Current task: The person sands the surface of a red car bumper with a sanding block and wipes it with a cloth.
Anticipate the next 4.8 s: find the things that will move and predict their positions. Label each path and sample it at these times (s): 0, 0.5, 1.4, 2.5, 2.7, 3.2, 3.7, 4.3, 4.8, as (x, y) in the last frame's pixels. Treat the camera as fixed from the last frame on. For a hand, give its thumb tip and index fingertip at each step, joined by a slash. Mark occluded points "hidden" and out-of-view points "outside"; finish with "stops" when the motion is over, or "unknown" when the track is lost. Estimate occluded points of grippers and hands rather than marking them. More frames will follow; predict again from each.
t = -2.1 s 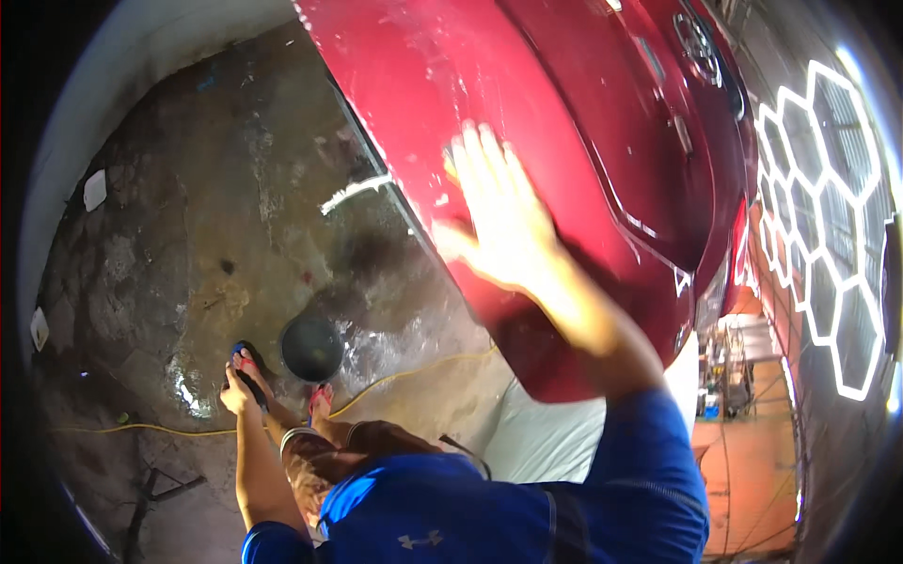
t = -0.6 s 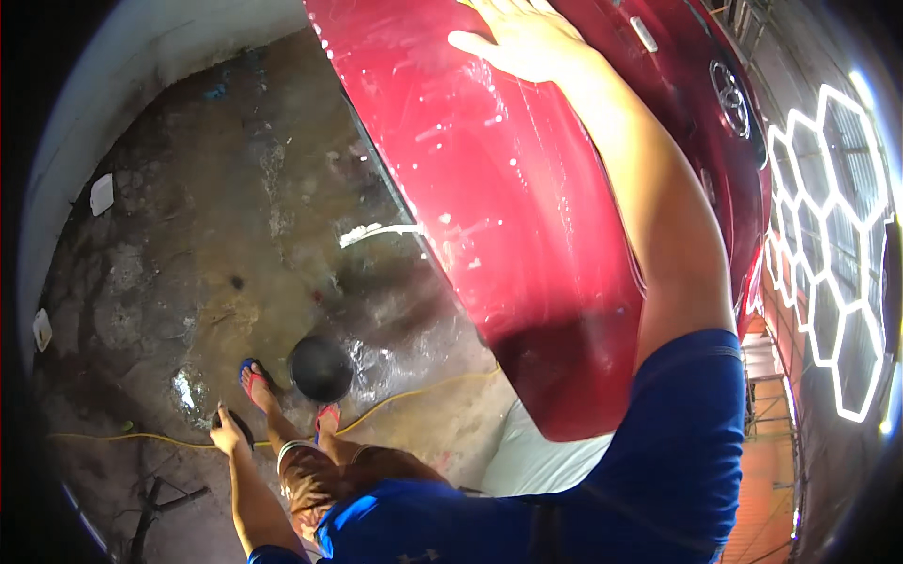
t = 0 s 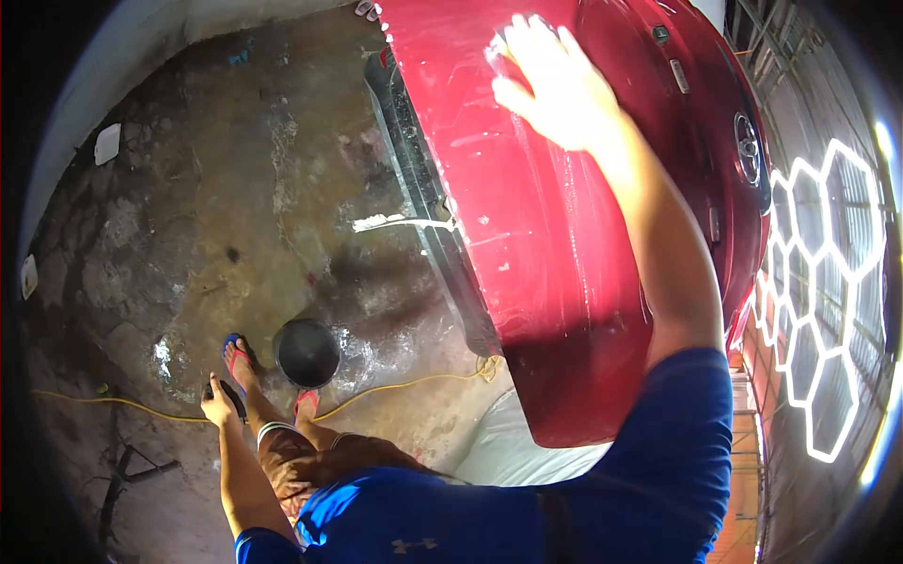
yellow sanding block with gray sandpaper: (502, 54) (615, 317) (561, 41) (497, 408) (469, 415) (496, 424) (653, 289) (639, 286) (666, 301)
dark gray cloth: (230, 399) (233, 393) (322, 119) (439, 457) (416, 459) (444, 456) (560, 281) (534, 289) (505, 257)
left hand: (211, 374)/(213, 388) (214, 369)/(214, 386) (343, 90)/(317, 80) (467, 443)/(454, 403) (435, 430)/(426, 420) (476, 418)/(459, 420) (556, 319)/(563, 285) (538, 307)/(551, 273) (517, 269)/(523, 247)
right hand: (508, 103)/(511, 48) (576, 374)/(591, 321) (571, 57)/(580, 42) (526, 423)/(504, 409) (505, 418)/(480, 420) (500, 449)/(494, 409) (609, 313)/(649, 293) (618, 327)/(637, 295) (652, 328)/(651, 299)

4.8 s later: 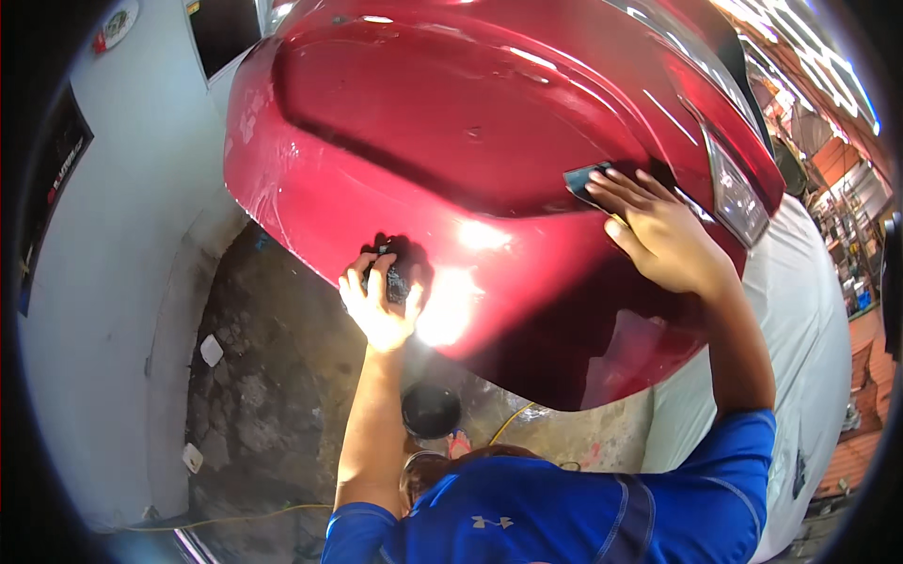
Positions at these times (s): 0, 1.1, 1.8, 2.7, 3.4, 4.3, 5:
yellow sanding block with gray sandpaper: (594, 186) (318, 70) (315, 68) (332, 61) (317, 89) (342, 54) (366, 74)
dark gray cloth: (391, 276) (375, 270) (370, 271) (376, 277) (365, 279) (376, 280) (364, 283)
left hand: (419, 275)/(396, 261) (392, 268)/(367, 249) (391, 279)/(371, 255) (395, 283)/(373, 257) (389, 283)/(366, 260) stops
right hand: (594, 229)/(580, 197) (303, 98)/(321, 70) (307, 92)/(316, 65) (335, 96)/(335, 70) (333, 110)/(328, 88) (344, 90)/(346, 65) (384, 88)/(368, 70)

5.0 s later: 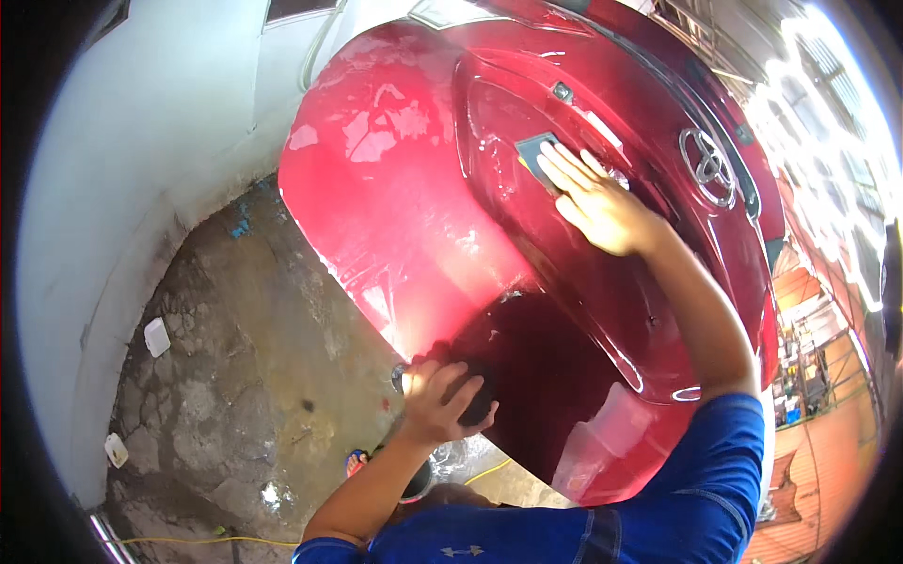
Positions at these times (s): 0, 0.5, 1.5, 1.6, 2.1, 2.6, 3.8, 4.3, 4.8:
yellow sanding block with gray sandpaper: (540, 159) (541, 132) (573, 191) (546, 136) (543, 160) (552, 259) (607, 244) (596, 196) (589, 210)
left hand: (491, 405)/(481, 382) (492, 412)/(482, 390) (484, 401)/(473, 380) (485, 404)/(475, 383) (483, 401)/(472, 381) (480, 399)/(469, 377) (488, 387)/(465, 367) (488, 385)/(463, 365) (478, 388)/(454, 368)
right hand: (558, 193)/(541, 155) (561, 186)/(549, 146) (593, 234)/(577, 191) (558, 187)/(543, 146) (571, 211)/(555, 168) (572, 307)/(547, 261) (625, 290)/(604, 251) (608, 248)/(586, 210) (614, 271)/(596, 229)

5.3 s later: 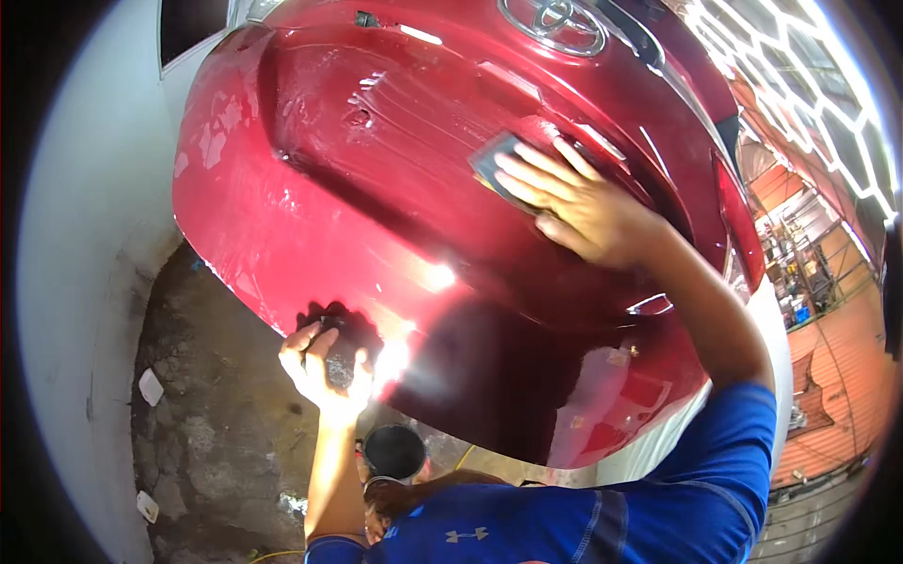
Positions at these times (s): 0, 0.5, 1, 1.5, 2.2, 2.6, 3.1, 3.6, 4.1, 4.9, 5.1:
yellow sanding block with gray sandpaper: (502, 168) (599, 238) (589, 219) (558, 302) (442, 198) (497, 118) (479, 230) (544, 264) (591, 298) (305, 114) (466, 247)
dark gray cloth: (340, 355) (326, 347) (345, 341) (323, 350) (353, 342) (349, 344) (344, 346) (331, 342) (327, 326) (356, 353) (355, 358)
left hand: (369, 350)/(337, 333) (344, 334)/(319, 323) (360, 330)/(334, 319) (348, 333)/(319, 324) (369, 331)/(340, 317) (368, 334)/(338, 321) (365, 335)/(336, 322) (346, 325)/(321, 317) (344, 314)/(312, 311) (383, 347)/(351, 333) (385, 351)/(351, 334)
right hand: (545, 224)/(505, 181) (618, 280)/(589, 240) (618, 275)/(592, 240) (596, 345)/(560, 308) (486, 266)/(455, 212) (497, 186)/(488, 126) (482, 286)/(477, 225) (554, 308)/(562, 256) (600, 339)/(586, 309) (318, 159)/(312, 126) (498, 298)/(460, 247)

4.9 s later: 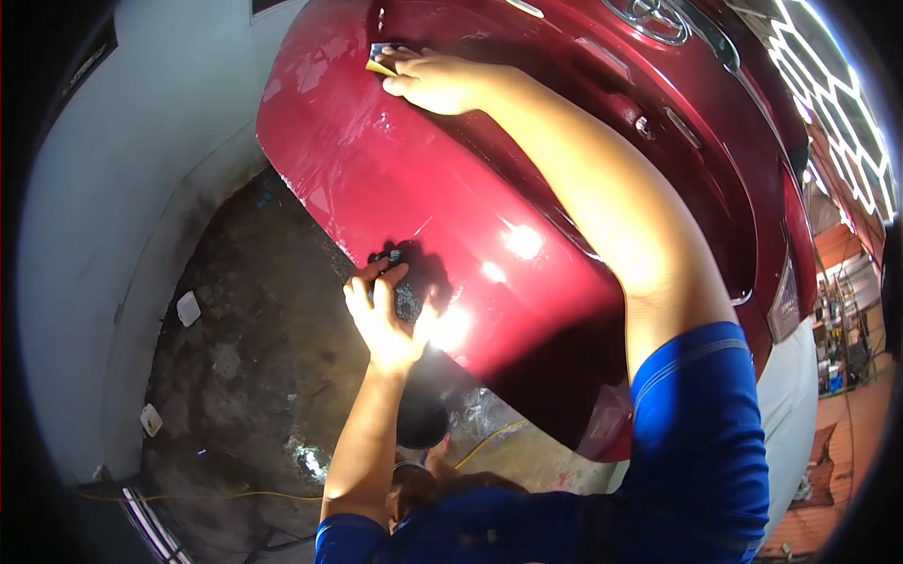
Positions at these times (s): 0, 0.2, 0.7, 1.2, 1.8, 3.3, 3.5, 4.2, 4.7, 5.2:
yellow sanding block with gray sandpaper: (385, 59) (531, 194) (433, 405) (433, 430) hidden hidden hidden hidden hidden hidden
dark gray cloth: (402, 292) (400, 297) (313, 385) (348, 560) (412, 501) (143, 288) (142, 254) (208, 244) (185, 305) (183, 273)
left hand: (431, 290)/(401, 271) (432, 295)/(401, 272) (281, 370)/(288, 382) (336, 547)/(310, 551) (427, 516)/(405, 514) (143, 280)/(152, 285) (140, 255)/(146, 261) (197, 245)/(212, 235) (160, 317)/(164, 307) (190, 260)/(192, 261)
right hand: (395, 100)/(390, 73) (557, 248)/(525, 196) (452, 415)/(441, 401) (443, 435)/(455, 425) (423, 507)/(419, 471) (152, 293)/(145, 253) (154, 253)/(148, 235) (200, 263)/(220, 238) (196, 319)/(200, 303) (168, 276)/(176, 281)

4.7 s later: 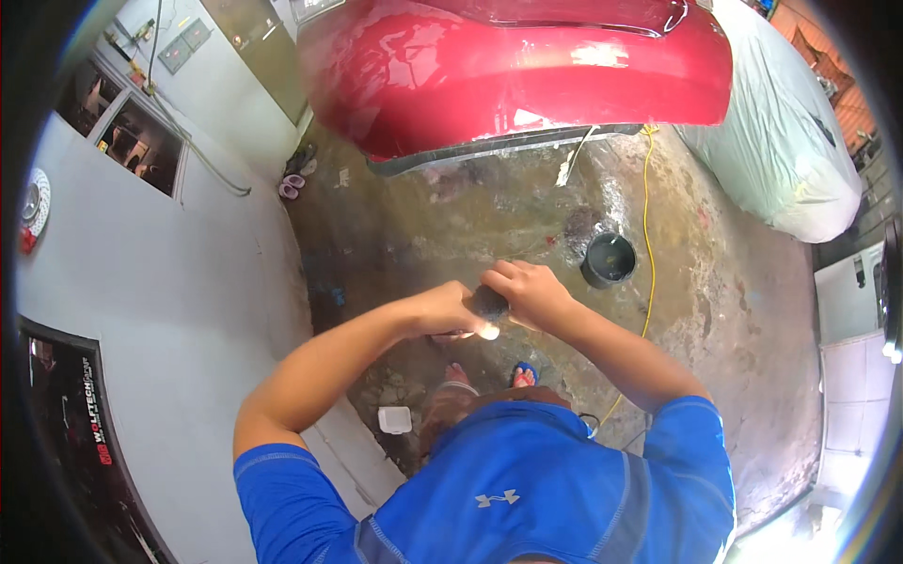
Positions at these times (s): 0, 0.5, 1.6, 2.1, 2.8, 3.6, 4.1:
dark gray cloth: (488, 302) (464, 282) (432, 298) (404, 248) (319, 76) (339, 29) (329, 89)
left hand: (489, 331)/(473, 331) (462, 263)/(465, 259) (403, 316)/(414, 293) (379, 255)/(382, 238) (302, 70)/(302, 53) (393, 42)/(370, 10) (329, 65)/(314, 38)
right hand: (498, 307)/(493, 288) (447, 311)/(460, 302) (447, 311)/(447, 289) (431, 265)/(427, 242) (356, 83)/(349, 68) (358, 126)/(358, 108) (490, 225)/(495, 222)

